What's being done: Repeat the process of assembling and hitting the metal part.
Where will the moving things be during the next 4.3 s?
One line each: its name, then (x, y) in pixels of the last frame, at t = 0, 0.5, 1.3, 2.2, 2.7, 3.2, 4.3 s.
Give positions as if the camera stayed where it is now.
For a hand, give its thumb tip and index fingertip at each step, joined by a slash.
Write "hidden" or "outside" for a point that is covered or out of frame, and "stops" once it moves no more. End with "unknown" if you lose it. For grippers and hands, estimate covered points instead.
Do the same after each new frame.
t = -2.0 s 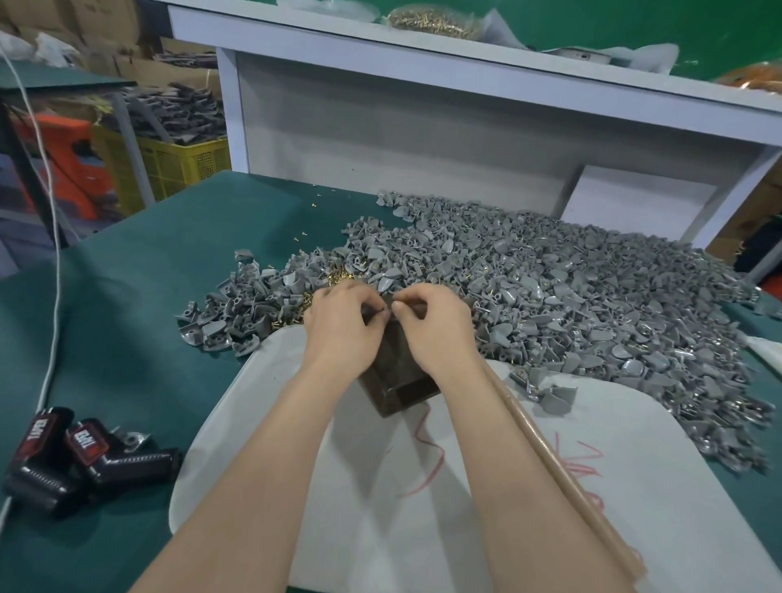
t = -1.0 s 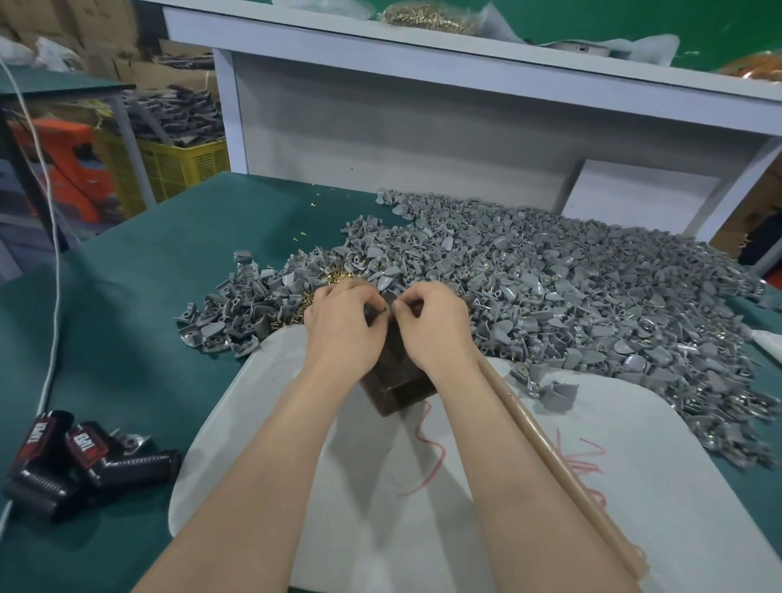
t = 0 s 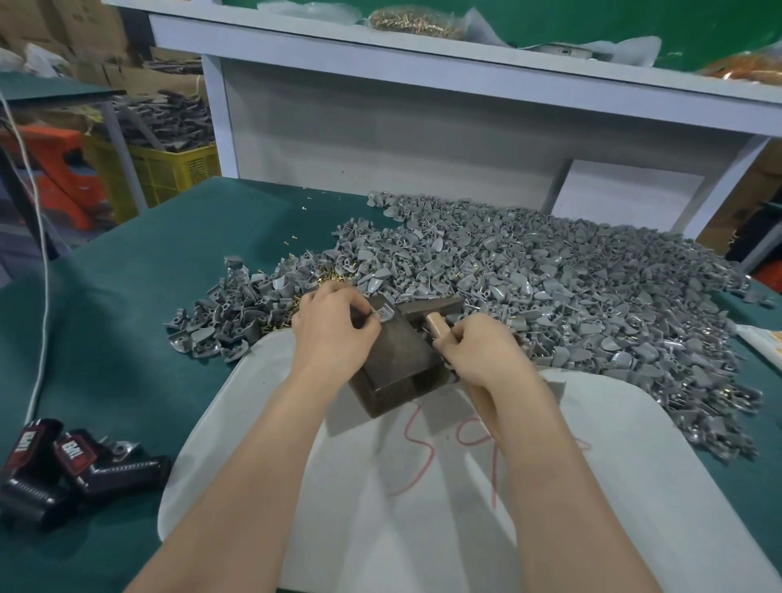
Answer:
wooden-handled hammer: (491, 413) (491, 401) (519, 412) stops
small gray metal clip: (384, 313) (347, 284) (266, 279) (395, 317) (390, 313) (388, 311) (376, 300)
left hand: (372, 310)/(372, 313) (350, 279)/(346, 287) (267, 286)/(270, 287) (384, 310)/(386, 312) (381, 310)/(385, 310) (379, 308)/(382, 307) (362, 311)/(374, 305)
right hand: (435, 337)/(446, 350) (442, 312)/(447, 321) (312, 291)/(314, 287) (413, 297)/(400, 288) (396, 308)/(388, 307) (396, 306)/(390, 306) (392, 296)/(385, 284)

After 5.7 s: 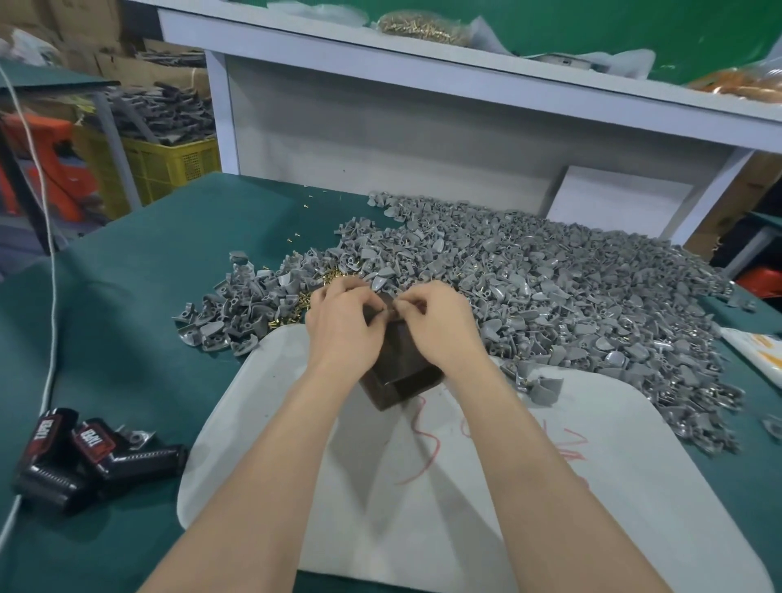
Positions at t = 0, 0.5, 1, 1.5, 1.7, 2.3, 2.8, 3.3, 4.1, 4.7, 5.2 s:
wooden-handled hammer: hidden (490, 410) (518, 355) (518, 332) (508, 341) (512, 375) (507, 399) hidden hidden (505, 402) (505, 402)
small gray metal clip: hidden hidden hidden hidden hidden hidden hidden hidden (349, 249) (268, 268) (307, 255)
left hand: (381, 305)/(382, 307) (382, 307)/(385, 310) (381, 307)/(380, 308) (379, 306)/(382, 311) (377, 305)/(378, 309) (376, 306)/(379, 307) (389, 298)/(394, 298) (276, 266)/(267, 245) (344, 255)/(345, 246) (246, 273)/(251, 269) (290, 257)/(296, 256)
right hand: (405, 296)/(397, 300) (445, 328)/(447, 340) (453, 288)/(450, 258) (447, 273)/(441, 224) (449, 275)/(446, 227) (431, 310)/(417, 269) (437, 298)/(448, 290) (361, 257)/(374, 211) (350, 248)/(346, 263) (318, 292)/(314, 289) (342, 252)/(342, 244)

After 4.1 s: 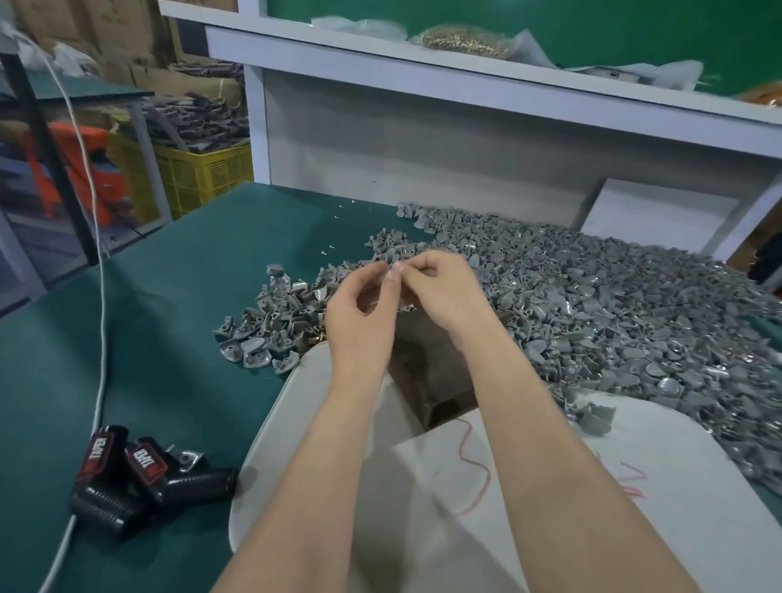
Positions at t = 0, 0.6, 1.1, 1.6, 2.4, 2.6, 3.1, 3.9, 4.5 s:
small gray metal clip: (395, 267) (312, 284) (352, 272) (448, 333) (440, 332) stops
left hand: (390, 273)/(390, 264) (290, 288)/(296, 285) (335, 274)/(341, 273) (439, 327)/(439, 325) (430, 325)/(434, 324) (430, 323)/(433, 322) (429, 324)/(432, 327) (427, 325)/(431, 326) (428, 328)/(427, 330)
right hand: (394, 265)/(391, 280) (356, 307)/(351, 303) (383, 267)/(382, 259) (467, 312)/(467, 303) (445, 321)/(442, 323) (443, 322)/(440, 325) (445, 321)/(443, 324) (454, 315)/(451, 315) (504, 344)/(504, 350)

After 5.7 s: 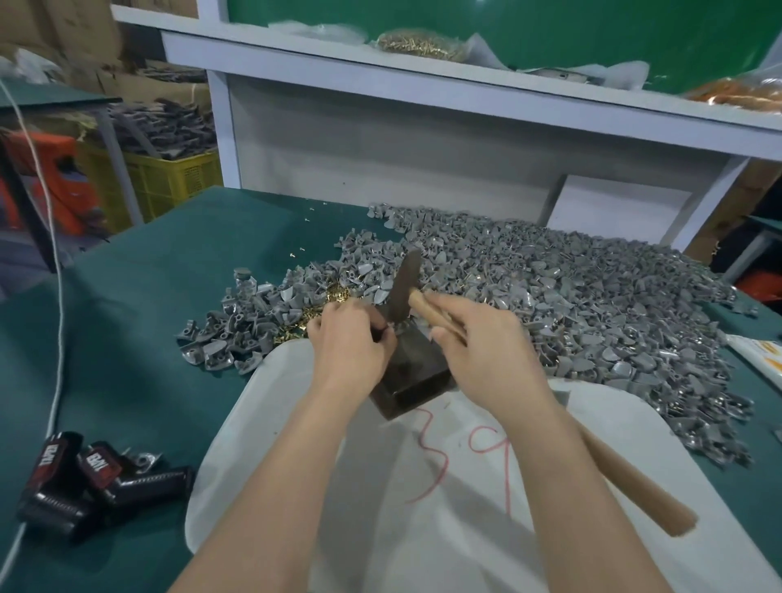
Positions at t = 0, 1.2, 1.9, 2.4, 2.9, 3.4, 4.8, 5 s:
wooden-handled hammer: (523, 389) (540, 419) stops
small gray metal clip: hidden hidden (365, 268) (364, 267) (269, 266) (268, 264) (411, 331) (406, 329)
left hand: (386, 319)/(385, 325) (260, 294)/(246, 277) (361, 275)/(362, 260) (360, 274)/(361, 262) (250, 272)/(257, 273) (252, 271)/(256, 273) (401, 322)/(402, 323) (398, 321)/(400, 322)
right hand: (435, 326)/(422, 287) (300, 313)/(288, 305) (374, 277)/(365, 266) (377, 271)/(363, 266) (278, 308)/(280, 315) (278, 306)/(282, 318) (415, 312)/(417, 313) (408, 322)/(405, 323)

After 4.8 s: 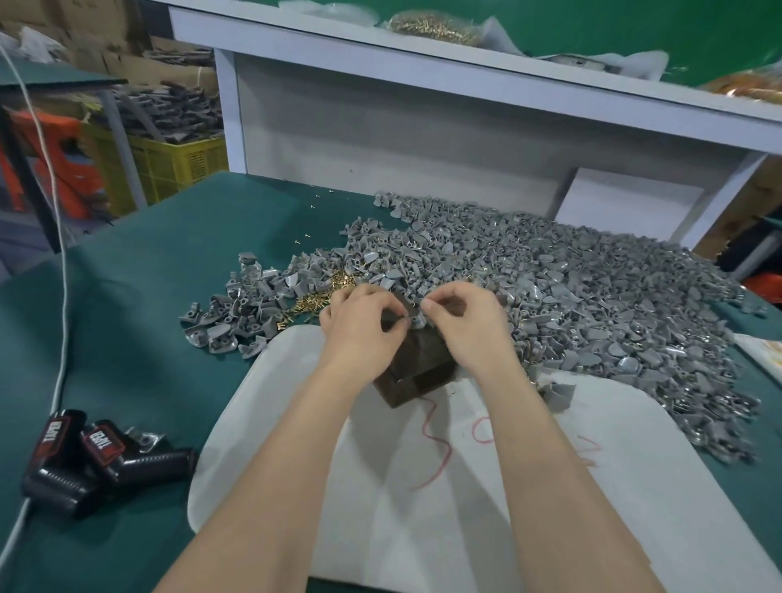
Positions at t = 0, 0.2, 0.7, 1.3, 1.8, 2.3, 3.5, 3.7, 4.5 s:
wooden-handled hammer: (543, 413) (543, 413) (543, 413) (543, 413) (543, 413) (543, 413) (558, 401) (563, 388) (536, 355)
left hand: (407, 312)/(407, 313) (404, 310)/(406, 312) (400, 311)/(402, 310) (401, 310)/(403, 311) (396, 311)/(402, 312) (401, 310)/(401, 311) (403, 312)/(402, 314) (401, 313)/(399, 313) (392, 311)/(391, 316)
right hand: (422, 302)/(424, 302) (414, 311)/(411, 313) (414, 308)/(411, 312) (416, 310)/(411, 313) (416, 307)/(412, 314) (418, 304)/(414, 309) (481, 332)/(492, 329) (473, 300)/(475, 277) (454, 283)/(454, 260)

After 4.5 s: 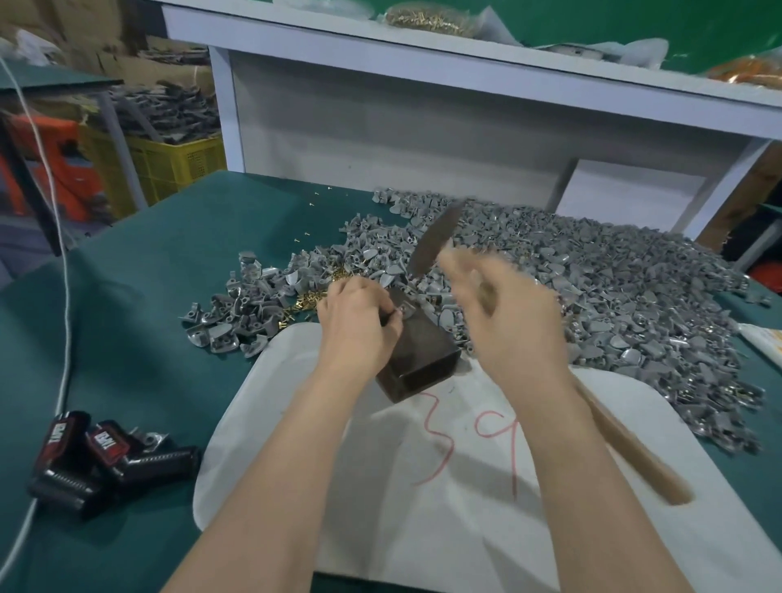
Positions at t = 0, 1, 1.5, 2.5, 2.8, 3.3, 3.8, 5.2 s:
wooden-handled hammer: (538, 348) (540, 400) hidden hidden (518, 385) stops
small gray metal clip: hidden hidden hidden (352, 267) (291, 255) (269, 265) (280, 258) (325, 249)
left hand: (392, 307)/(392, 312) (397, 299)/(399, 303) (294, 281)/(288, 264) (357, 272)/(353, 252) (278, 263)/(286, 261) (258, 276)/(260, 271) (269, 270)/(272, 266) (313, 256)/(318, 252)
right hand: (454, 278)/(453, 254) (448, 297)/(452, 275) (388, 249)/(390, 217) (355, 257)/(349, 256) (338, 263)/(337, 266) (313, 289)/(314, 287) (300, 288)/(307, 291) (350, 247)/(352, 239)

